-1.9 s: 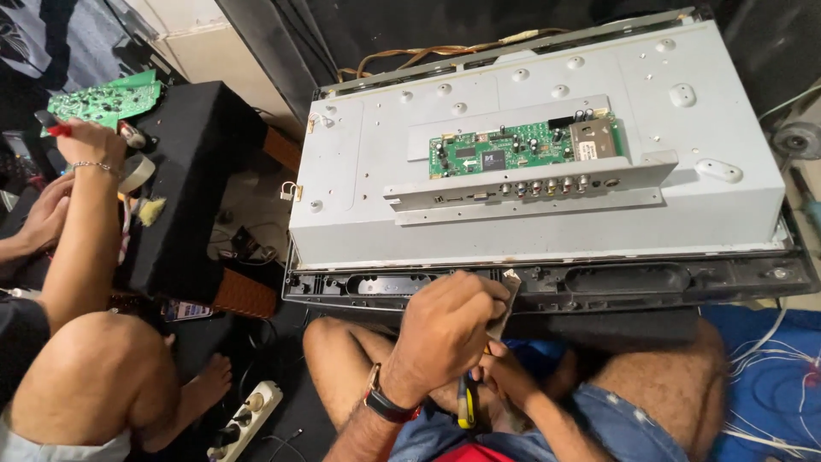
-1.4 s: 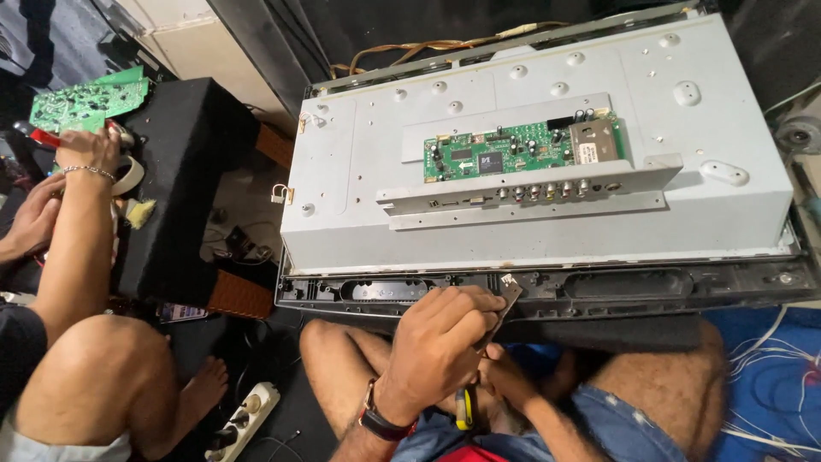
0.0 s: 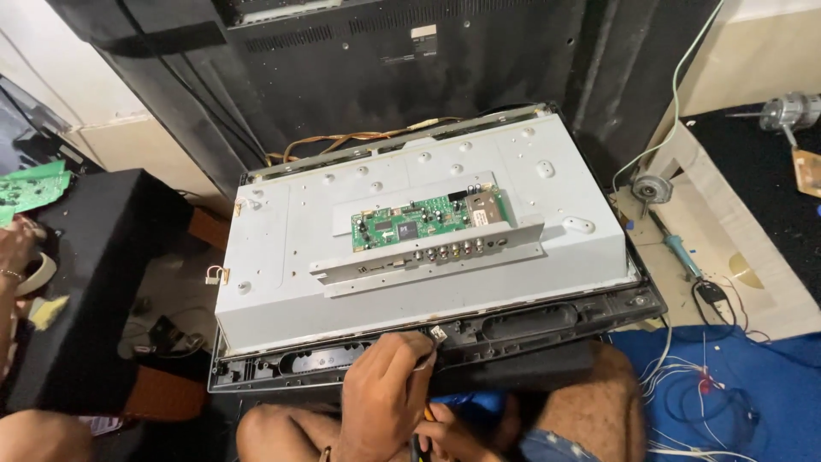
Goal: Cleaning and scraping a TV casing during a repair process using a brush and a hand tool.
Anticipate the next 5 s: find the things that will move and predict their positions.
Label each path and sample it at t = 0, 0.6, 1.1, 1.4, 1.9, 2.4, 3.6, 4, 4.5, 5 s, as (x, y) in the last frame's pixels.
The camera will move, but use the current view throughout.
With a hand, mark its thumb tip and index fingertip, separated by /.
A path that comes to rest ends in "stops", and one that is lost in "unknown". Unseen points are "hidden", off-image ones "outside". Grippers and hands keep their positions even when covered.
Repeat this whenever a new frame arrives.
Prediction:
orange-handled paintbrush: (428, 415) (432, 416) (435, 418) outside (587, 258) (581, 240) (604, 278) (578, 307) (682, 289) (491, 334)
small flat brown strip: (425, 361) (403, 287) (384, 224) (393, 232) (391, 231) (391, 234) (400, 249) (397, 248) (403, 251) (406, 250)
left hand: (431, 360)/(432, 352) (423, 352)/(419, 348) (387, 231)/(379, 225) (393, 233)/(389, 233) (393, 232)/(389, 231) (398, 229)/(391, 230) (406, 240)/(396, 243) (403, 241)/(394, 241) (406, 245)/(395, 243) (405, 248)/(397, 243)
right hand: (518, 403)/(433, 417) (440, 408)/(424, 413) (430, 436)/(437, 431) outside (576, 275)/(582, 243) (562, 262)/(569, 231) (603, 286)/(596, 262) (567, 311)/(569, 289) (677, 289)/(673, 282) (485, 340)/(478, 331)

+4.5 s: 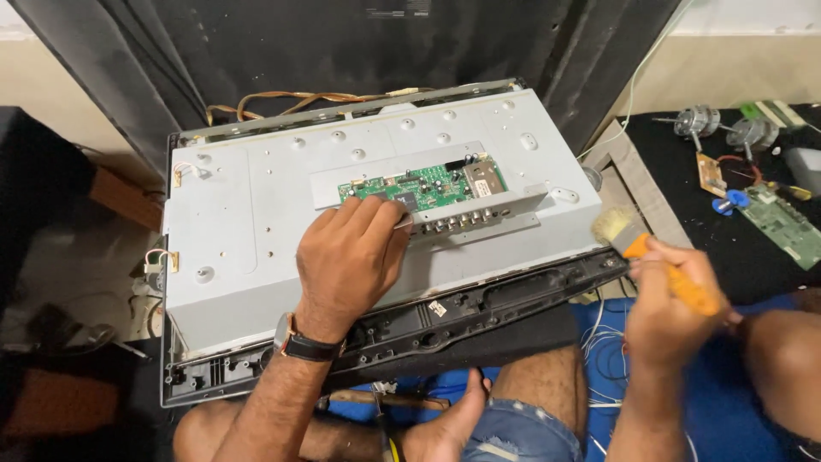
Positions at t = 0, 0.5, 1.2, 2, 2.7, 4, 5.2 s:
orange-handled paintbrush: (652, 258) (491, 309) (437, 330) (520, 289) (638, 247) (406, 332) (574, 266)
right hand: (647, 259)/(644, 252) (485, 316)/(478, 307) (427, 333)/(415, 323) (504, 291)/(501, 283) (625, 246)/(609, 243) (392, 314)/(393, 320) (567, 261)/(548, 262)

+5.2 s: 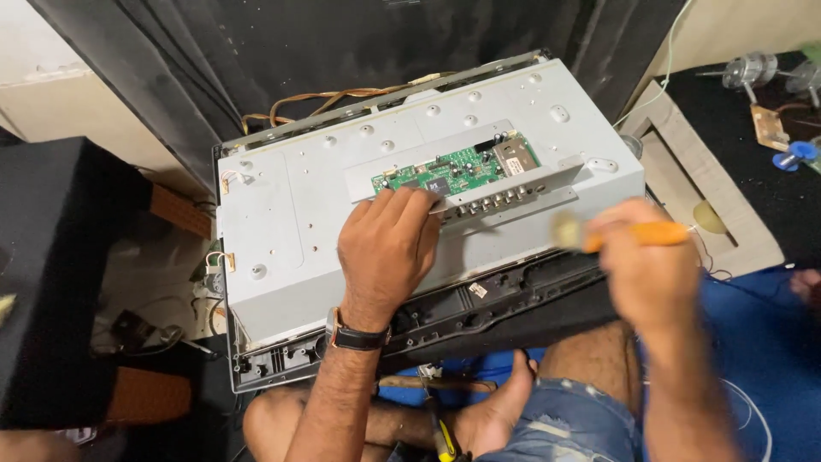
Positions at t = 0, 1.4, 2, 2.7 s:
orange-handled paintbrush: (616, 235) (592, 212) (594, 215) (598, 218)
small flat brown strip: (436, 208) (492, 225) (531, 221) hidden
left hand: (433, 206)/(431, 198) (495, 233)/(486, 231) (520, 236)/(512, 231) (528, 250)/(540, 230)
right hand: (608, 231)/(588, 234) (570, 242)/(575, 217) (572, 245)/(575, 217) (577, 247)/(582, 218)

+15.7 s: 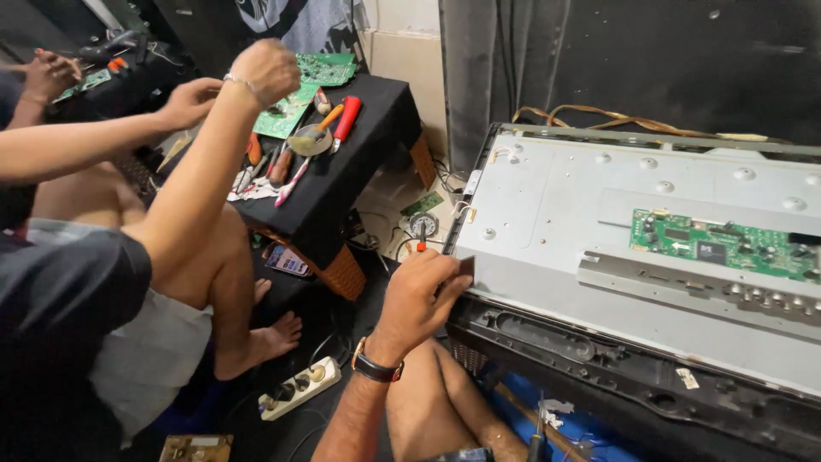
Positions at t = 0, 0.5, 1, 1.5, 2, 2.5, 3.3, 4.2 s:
small flat brown strip: (463, 271) (502, 325) (482, 338) (483, 351) (483, 360) (487, 357) (496, 351) (509, 318)
left hand: (472, 280)/(459, 279) (508, 337)/(512, 339) (488, 347)/(482, 350) (508, 359)/(520, 348) (496, 362)/(495, 354) (476, 338)/(481, 338) (505, 355)/(511, 345) (521, 331)/(525, 326)

